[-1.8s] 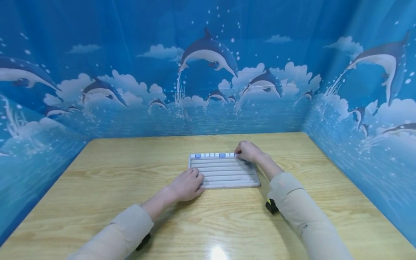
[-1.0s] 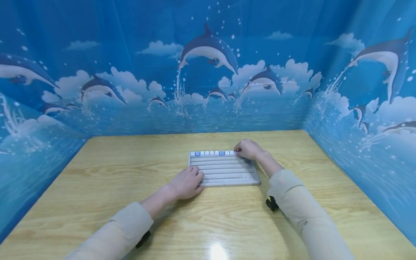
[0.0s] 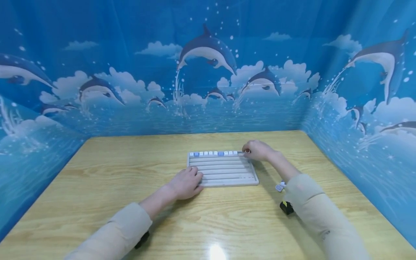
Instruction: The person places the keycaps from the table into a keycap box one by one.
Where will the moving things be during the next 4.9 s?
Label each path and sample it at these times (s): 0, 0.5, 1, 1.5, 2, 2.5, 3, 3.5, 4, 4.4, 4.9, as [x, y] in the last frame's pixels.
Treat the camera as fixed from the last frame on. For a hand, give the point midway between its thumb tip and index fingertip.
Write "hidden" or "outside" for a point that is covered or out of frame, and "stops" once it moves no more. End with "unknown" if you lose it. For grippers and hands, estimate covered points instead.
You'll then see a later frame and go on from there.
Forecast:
white keycap: [280, 188] [280, 188] [280, 188] [276, 186] [270, 172] [265, 150] [262, 144] [263, 135] [257, 135] [247, 138] [245, 141]
right hand: [242, 154] [257, 163] [275, 185] [275, 186] [268, 173] [265, 150] [261, 145] [261, 137] [253, 135] [244, 138] [243, 142]

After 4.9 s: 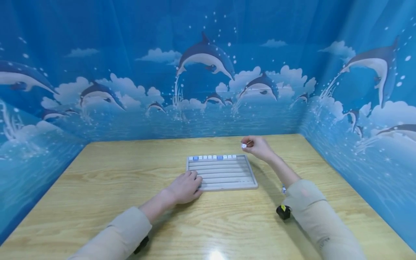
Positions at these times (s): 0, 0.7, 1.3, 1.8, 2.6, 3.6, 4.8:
white keycap: [244, 145] [241, 152] [239, 156] stops
right hand: [242, 146] [240, 154] [239, 157] [238, 157] [245, 153] [275, 174] [279, 178]

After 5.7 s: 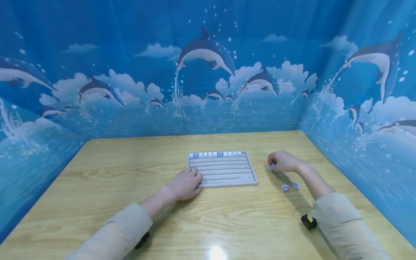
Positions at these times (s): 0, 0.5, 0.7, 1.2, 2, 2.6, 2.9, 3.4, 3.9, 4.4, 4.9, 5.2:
blue keycap: [272, 167] [264, 158] [260, 157] [240, 154] [215, 154] [197, 157] [192, 159] stops
right hand: [271, 167] [262, 159] [258, 157] [239, 155] [214, 155] [196, 159] [191, 160] stops

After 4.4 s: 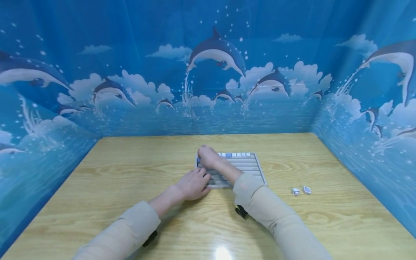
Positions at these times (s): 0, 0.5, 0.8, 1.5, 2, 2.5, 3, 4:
right hand: [202, 159] [201, 160] [200, 159] [201, 160] [201, 160] [201, 159] [201, 159] [215, 154]

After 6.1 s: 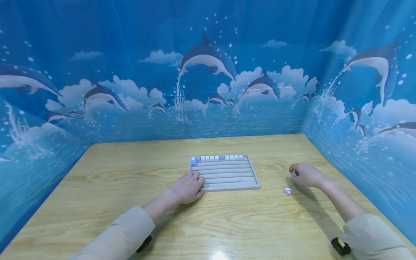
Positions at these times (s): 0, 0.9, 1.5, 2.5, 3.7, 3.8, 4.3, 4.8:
white keycap: [294, 174] [275, 159] [260, 158] [234, 156] [204, 158] [203, 158] [200, 161] [199, 162]
right hand: [291, 176] [274, 160] [257, 159] [232, 158] [203, 160] [202, 160] [199, 162] [199, 162]

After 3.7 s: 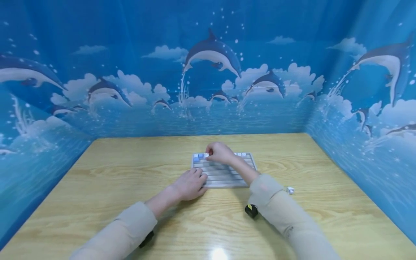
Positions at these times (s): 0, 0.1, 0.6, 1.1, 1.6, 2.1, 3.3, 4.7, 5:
right hand: [205, 157] [205, 157] [201, 159] [201, 159] [201, 159] [206, 156] [245, 163] [291, 188] [289, 189]

